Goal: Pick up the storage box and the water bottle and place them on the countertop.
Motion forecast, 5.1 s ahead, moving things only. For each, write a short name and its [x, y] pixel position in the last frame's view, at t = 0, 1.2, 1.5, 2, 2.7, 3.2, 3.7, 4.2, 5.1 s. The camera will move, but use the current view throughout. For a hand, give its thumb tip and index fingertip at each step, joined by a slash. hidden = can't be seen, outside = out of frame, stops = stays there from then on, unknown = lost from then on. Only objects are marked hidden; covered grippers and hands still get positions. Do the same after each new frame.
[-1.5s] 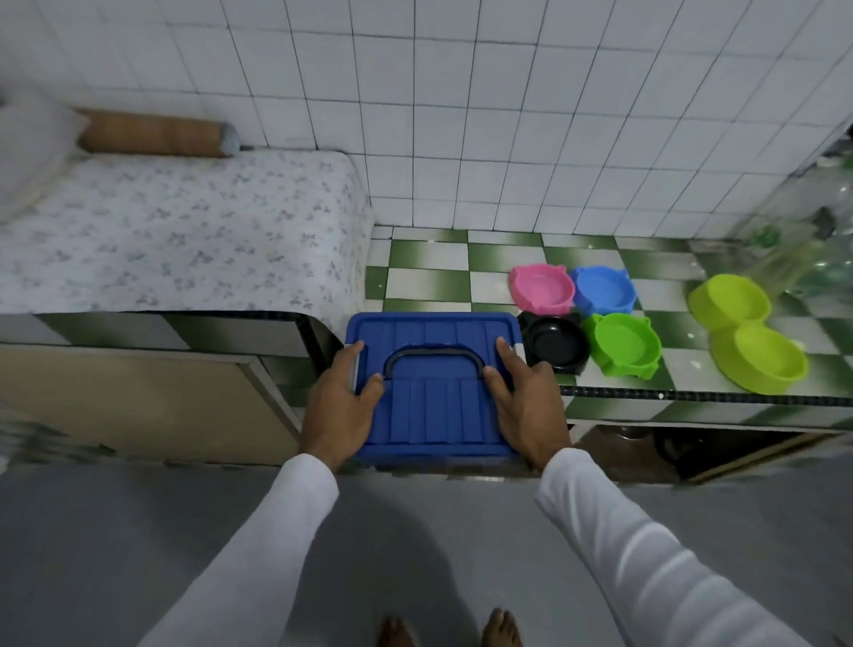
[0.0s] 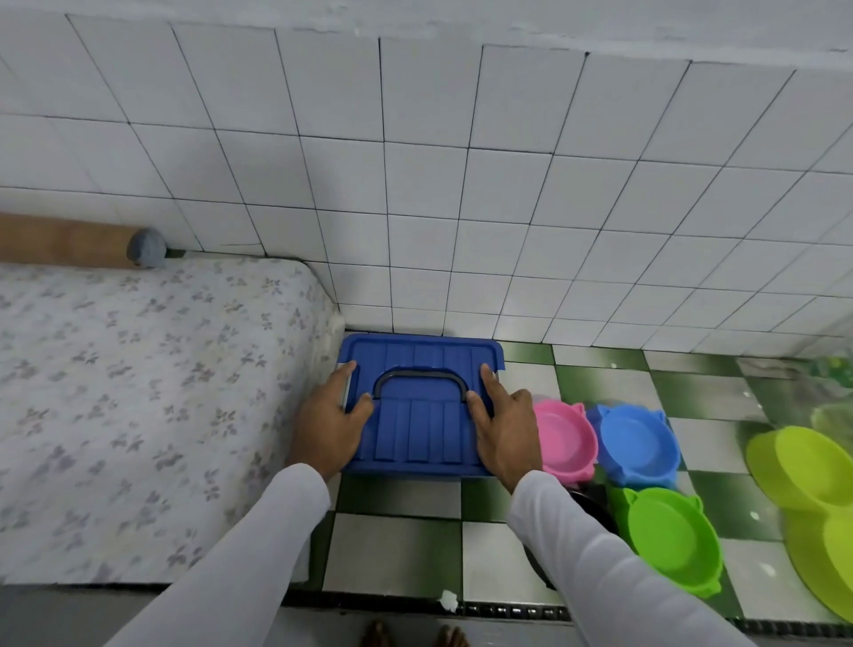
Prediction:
blue storage box: [418, 411] [418, 388] [418, 389] [416, 396] stops
blue box lid with black handle: [418, 403] [418, 380] [418, 380] [419, 380] [419, 380] [419, 380] [419, 380] [419, 380] hidden
left hand: [366, 392]/[350, 360] [373, 370]/[356, 344] [373, 371]/[356, 344] [383, 388]/[370, 353] [436, 445]/[419, 397] [531, 543]/[497, 478] [599, 645]/[558, 559] outside outside
right hand: [472, 392]/[480, 364] [465, 368]/[480, 347] [463, 374]/[480, 349] [466, 396]/[485, 365] [521, 449]/[542, 402] [616, 542]/[625, 476] outside/[698, 565] outside outside

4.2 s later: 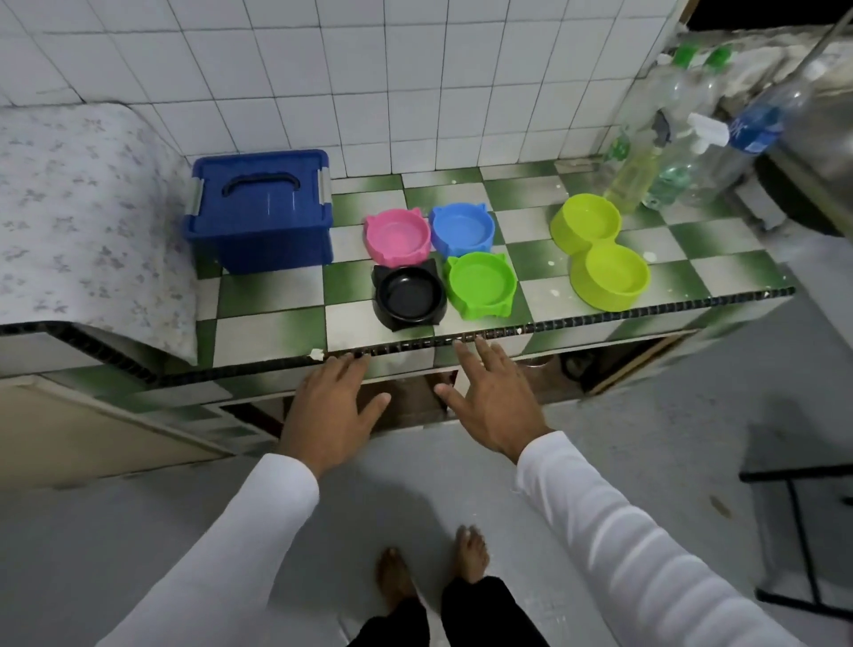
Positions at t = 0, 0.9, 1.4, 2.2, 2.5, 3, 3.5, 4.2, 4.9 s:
clear water bottle with green label and white cap: hidden [408, 380] [408, 380] [408, 380] [404, 372] [404, 371] [405, 374] [412, 414] [429, 428]
left hand: [385, 393]/[364, 356] [410, 441]/[391, 418] [403, 433]/[388, 416] [408, 383]/[382, 356] [415, 375]/[405, 357] [407, 367]/[404, 357] [406, 370]/[402, 360] [425, 426]/[419, 414] [447, 449]/[424, 421]
right hand: [440, 383]/[460, 340] [433, 431]/[443, 403] [422, 427]/[432, 404] [399, 373]/[413, 352] [391, 366]/[418, 332] [391, 362]/[402, 351] [392, 366]/[401, 360] [398, 417]/[416, 393] [407, 436]/[437, 398]

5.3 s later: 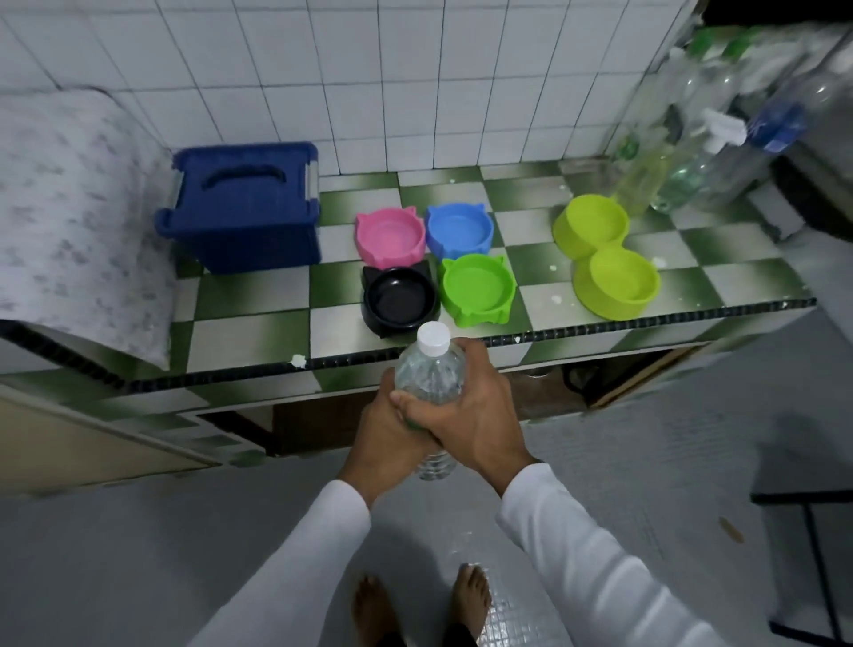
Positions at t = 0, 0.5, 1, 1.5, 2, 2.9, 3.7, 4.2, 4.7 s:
clear water bottle with green label and white cap: [431, 391] [489, 309] [631, 255] [740, 246] [759, 208] [745, 174] [715, 193] [714, 197] [713, 200]
left hand: [455, 429]/[431, 389] [520, 337]/[498, 274] [673, 301]/[635, 218] [781, 297]/[752, 217] [791, 248]/[768, 185] [770, 197]/[755, 146] [744, 211]/[729, 164] [750, 211]/[725, 169] [739, 216]/[728, 174]
right hand: [397, 398]/[444, 352] [456, 288]/[523, 239] [639, 214]/[717, 169] [789, 200]/outside [801, 148]/outside [770, 126]/[819, 110] [741, 151]/[778, 135] stops

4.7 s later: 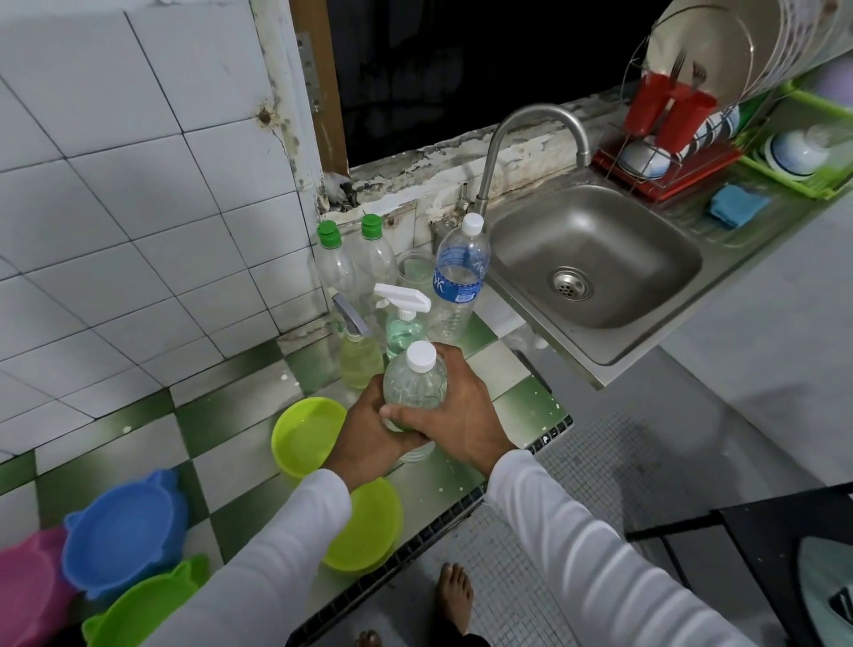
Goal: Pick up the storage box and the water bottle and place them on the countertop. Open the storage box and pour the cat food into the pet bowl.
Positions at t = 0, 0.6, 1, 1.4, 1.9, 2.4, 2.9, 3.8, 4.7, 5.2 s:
left hand: [430, 437]/[407, 381] [402, 413]/[378, 359] [359, 433]/[337, 373] [308, 479]/[284, 401] [195, 627]/[151, 528] outside outside unknown
right hand: [381, 412]/[425, 346] [404, 401]/[443, 350] [403, 442]/[456, 369] [368, 478]/[415, 386] [276, 584]/[308, 455] outside/[90, 611] outside outside outside outside

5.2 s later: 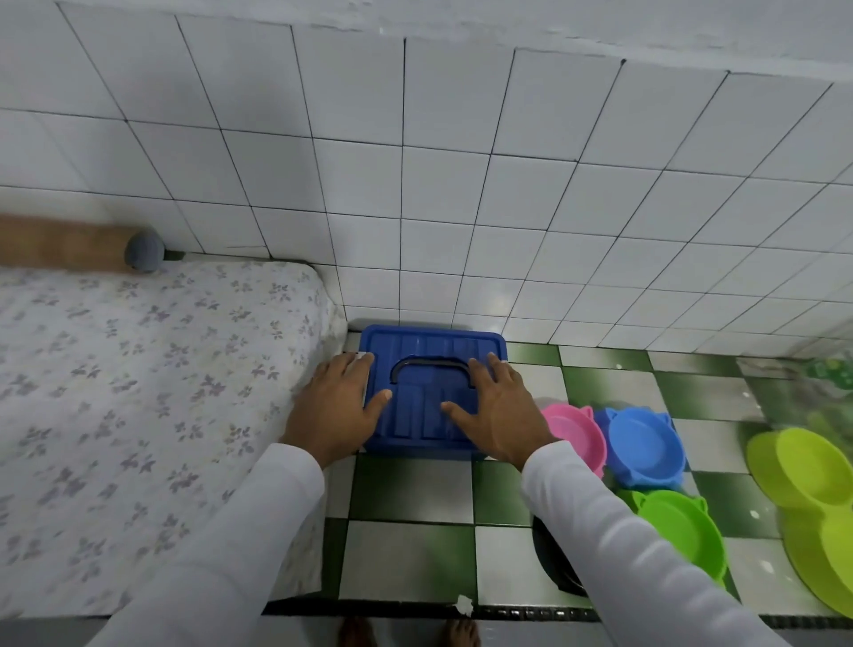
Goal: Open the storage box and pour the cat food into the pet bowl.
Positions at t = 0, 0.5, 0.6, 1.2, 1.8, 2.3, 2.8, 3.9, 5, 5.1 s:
blue box lid with black handle: [424, 386] [424, 386] [424, 386] [424, 386] [432, 391] [434, 391] [433, 388] [205, 368] [160, 372] [160, 372]
left hand: [387, 387]/[366, 350] [371, 383]/[364, 377] [367, 381]/[362, 377] [362, 381]/[364, 387] [349, 375]/[343, 360] [363, 381]/[359, 373] [354, 372]/[356, 369] [57, 398]/[78, 365] [192, 365]/[192, 350] [233, 355]/[234, 340]
right hand: [445, 401]/[474, 356] [489, 400]/[492, 387] [496, 399]/[497, 379] [502, 387]/[501, 384] [514, 374]/[508, 375] [510, 382]/[509, 369] [504, 380]/[508, 363] [244, 353]/[250, 356] [267, 357]/[288, 341] [307, 365]/[321, 346]

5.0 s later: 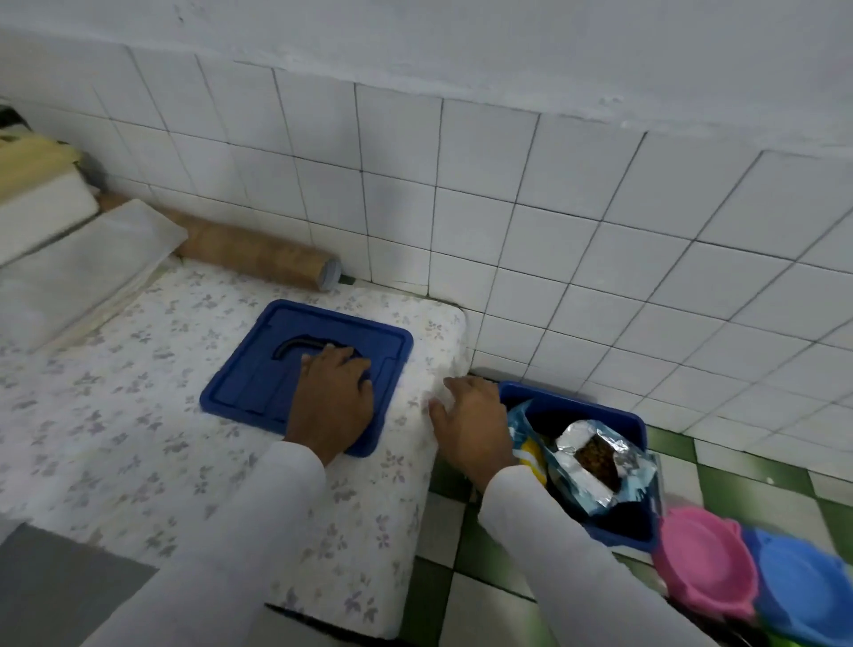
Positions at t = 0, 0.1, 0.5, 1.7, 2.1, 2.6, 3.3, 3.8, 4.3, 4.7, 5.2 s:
light blue foil cat food bag: [596, 464] [596, 464] [596, 464] [624, 466] [628, 464] [617, 464] [630, 462] [629, 460] [629, 453] [637, 450] [624, 459]
left hand: [360, 384]/[359, 369] [398, 384]/[396, 368] [544, 415]/[546, 393] [586, 421]/[594, 414] [595, 408]/[593, 407] [581, 395]/[591, 404] [589, 400]/[595, 407] [597, 396]/[604, 404] [568, 440]/[592, 424] [585, 438]/[597, 415] [562, 418]/[571, 414]
right hand: [432, 394]/[446, 380] [464, 409]/[475, 392] [588, 451]/[591, 441] [625, 509]/[621, 488] [622, 510]/[629, 481] [612, 513]/[610, 495] [624, 501]/[636, 485] [621, 498]/[625, 487] [626, 481]/[639, 480] [648, 477]/[661, 477] [661, 485]/[654, 466]

